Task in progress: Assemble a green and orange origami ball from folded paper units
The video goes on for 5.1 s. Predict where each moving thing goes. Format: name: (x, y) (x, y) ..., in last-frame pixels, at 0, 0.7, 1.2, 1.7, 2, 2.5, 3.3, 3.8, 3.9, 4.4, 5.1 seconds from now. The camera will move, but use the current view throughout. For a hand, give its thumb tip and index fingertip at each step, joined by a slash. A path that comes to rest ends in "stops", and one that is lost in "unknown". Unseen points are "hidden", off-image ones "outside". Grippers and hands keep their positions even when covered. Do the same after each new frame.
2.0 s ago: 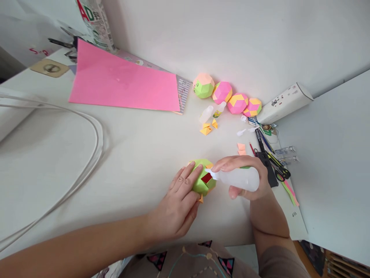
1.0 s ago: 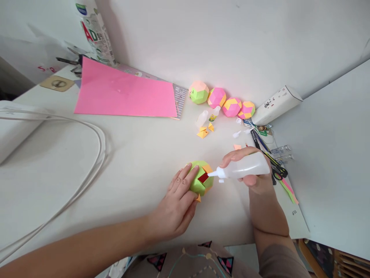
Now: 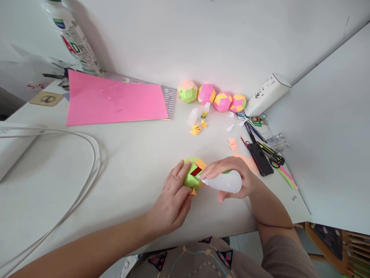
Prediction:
translucent squeeze glue bottle: (224, 181) (225, 182) (226, 180) (227, 176) (229, 177) (255, 136) (225, 150) (227, 152) (227, 153) (232, 153) (232, 153)
folded orange paper unit: (193, 192) (193, 192) (193, 192) (193, 191) (193, 192) (190, 191) (189, 189) (187, 188) (187, 187) (194, 198) (209, 181)
left hand: (187, 193)/(195, 194) (186, 194)/(195, 195) (186, 194)/(194, 195) (186, 194)/(194, 195) (186, 194)/(194, 195) (184, 192)/(190, 196) (185, 195)/(193, 197) (184, 192)/(187, 196) (182, 192)/(186, 197) (187, 203)/(197, 208) (188, 190)/(183, 156)
right hand: (218, 211)/(209, 179) (217, 210)/(209, 182) (220, 209)/(210, 180) (217, 205)/(211, 176) (227, 206)/(215, 176) (272, 140)/(259, 131) (222, 151)/(229, 151) (222, 154)/(230, 160) (221, 154)/(230, 162) (220, 186)/(225, 188) (213, 179)/(211, 182)

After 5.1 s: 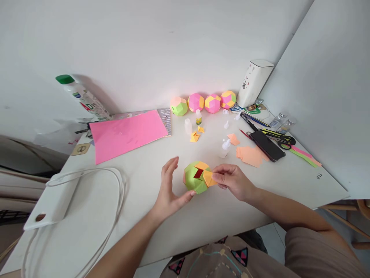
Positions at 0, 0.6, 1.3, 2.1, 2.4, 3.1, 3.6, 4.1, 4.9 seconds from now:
green and orange origami ball: (197, 178) (201, 185) stops
folded orange paper unit: (209, 178) (211, 176) (210, 180) (209, 182) (209, 181) (209, 182) (207, 187) stops
left hand: (194, 191)/(182, 163) (205, 202)/(197, 168) (206, 197)/(193, 171) (205, 195)/(192, 170) (205, 194)/(192, 170) (205, 194)/(192, 170) (205, 194)/(192, 171) (205, 193)/(193, 172) (208, 198)/(195, 173)
right hand: (212, 176)/(213, 179) (212, 171)/(213, 173) (210, 180)/(214, 180) (209, 181)/(214, 182) (209, 180)/(214, 182) (209, 181)/(213, 183) (207, 183)/(212, 188) stops

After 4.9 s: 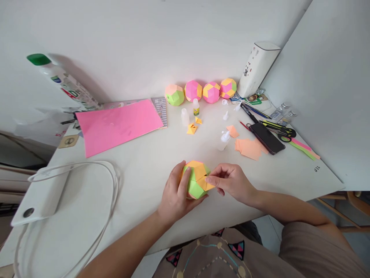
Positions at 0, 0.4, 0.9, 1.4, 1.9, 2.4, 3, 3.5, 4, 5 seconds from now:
green and orange origami ball: (195, 180) (196, 180) (198, 180) (199, 183) (202, 191) (203, 192) (202, 195) (200, 191) (199, 187) (200, 188)
folded orange paper unit: (206, 183) (205, 183) (204, 182) (204, 183) (207, 191) (208, 195) (208, 197) (207, 195) stops
left hand: (205, 192)/(192, 167) (206, 193)/(192, 168) (208, 196)/(191, 165) (207, 199)/(195, 168) (211, 207)/(201, 176) (214, 214)/(204, 180) (213, 213)/(204, 184) (211, 207)/(204, 181) (209, 201)/(202, 180) (210, 200)/(203, 183)
right hand: (205, 179)/(211, 182) (204, 180)/(210, 182) (207, 180)/(209, 176) (209, 179)/(210, 178) (212, 187)/(210, 186) (213, 186)/(210, 189) (216, 188)/(212, 193) (215, 187)/(211, 190) (216, 185)/(211, 188) (216, 187)/(216, 191)

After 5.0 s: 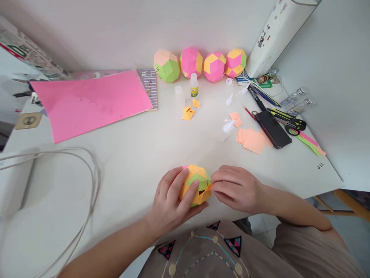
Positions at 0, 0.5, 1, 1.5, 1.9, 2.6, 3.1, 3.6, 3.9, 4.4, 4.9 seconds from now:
folded orange paper unit: (203, 195) (205, 199) (207, 200) (206, 201) (207, 201) (208, 205) (210, 206) (207, 207) (205, 204) stops
left hand: (206, 199)/(199, 184) (207, 199)/(200, 200) (205, 198)/(200, 200) (206, 199)/(200, 201) (204, 198)/(203, 198) (204, 200)/(203, 205) (202, 198)/(206, 204) (203, 200)/(203, 203) (201, 201)/(200, 203) stops
right hand: (215, 188)/(214, 194) (214, 192)/(215, 199) (215, 195)/(216, 201) (214, 198)/(214, 202) (214, 198)/(215, 201) (217, 197)/(213, 201) (212, 198)/(211, 201) (211, 194)/(211, 196) (211, 194)/(207, 193) (211, 190)/(210, 192) (214, 195)/(212, 197)

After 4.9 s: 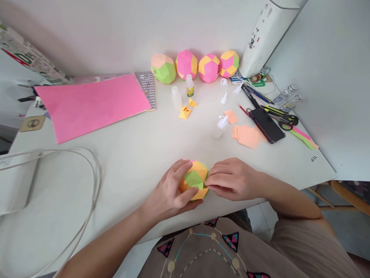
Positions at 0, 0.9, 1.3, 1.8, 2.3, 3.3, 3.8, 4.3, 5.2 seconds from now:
left hand: (198, 194)/(197, 192) (197, 193)/(198, 192) (198, 193)/(197, 192) (199, 192)/(198, 191) (201, 193)/(198, 191) (195, 195)/(200, 193) (193, 194)/(198, 194) (190, 188)/(196, 191) (204, 194)/(202, 169)
right hand: (210, 185)/(208, 187) (209, 188)/(209, 191) (206, 189)/(210, 190) (207, 190)/(211, 192) (207, 193)/(210, 194) (207, 197)/(211, 199) (205, 197)/(208, 200) (202, 192)/(204, 194) (203, 188)/(208, 193)

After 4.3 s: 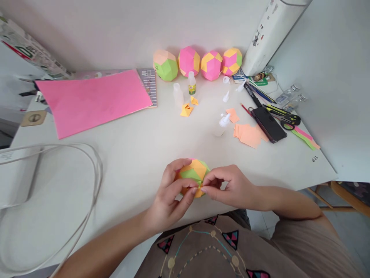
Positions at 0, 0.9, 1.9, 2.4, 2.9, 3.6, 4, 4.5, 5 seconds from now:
folded orange paper unit: (199, 192) (198, 189) (193, 188) (194, 187) (192, 185) (191, 184) (191, 183) (192, 186) (193, 188)
left hand: (191, 186)/(197, 188) (204, 192)/(203, 166) (195, 184)/(197, 163) (185, 181)/(194, 160) (201, 195)/(197, 161) (197, 196)/(200, 164) (198, 197)/(197, 163) (203, 200)/(198, 163) (204, 205)/(200, 164)
right hand: (203, 189)/(204, 192) (204, 185)/(209, 190) (201, 184)/(202, 176) (199, 195)/(198, 178) (203, 186)/(200, 182) (203, 186)/(197, 183) (201, 188)/(195, 171) (203, 182)/(196, 176) (202, 181)/(197, 178)

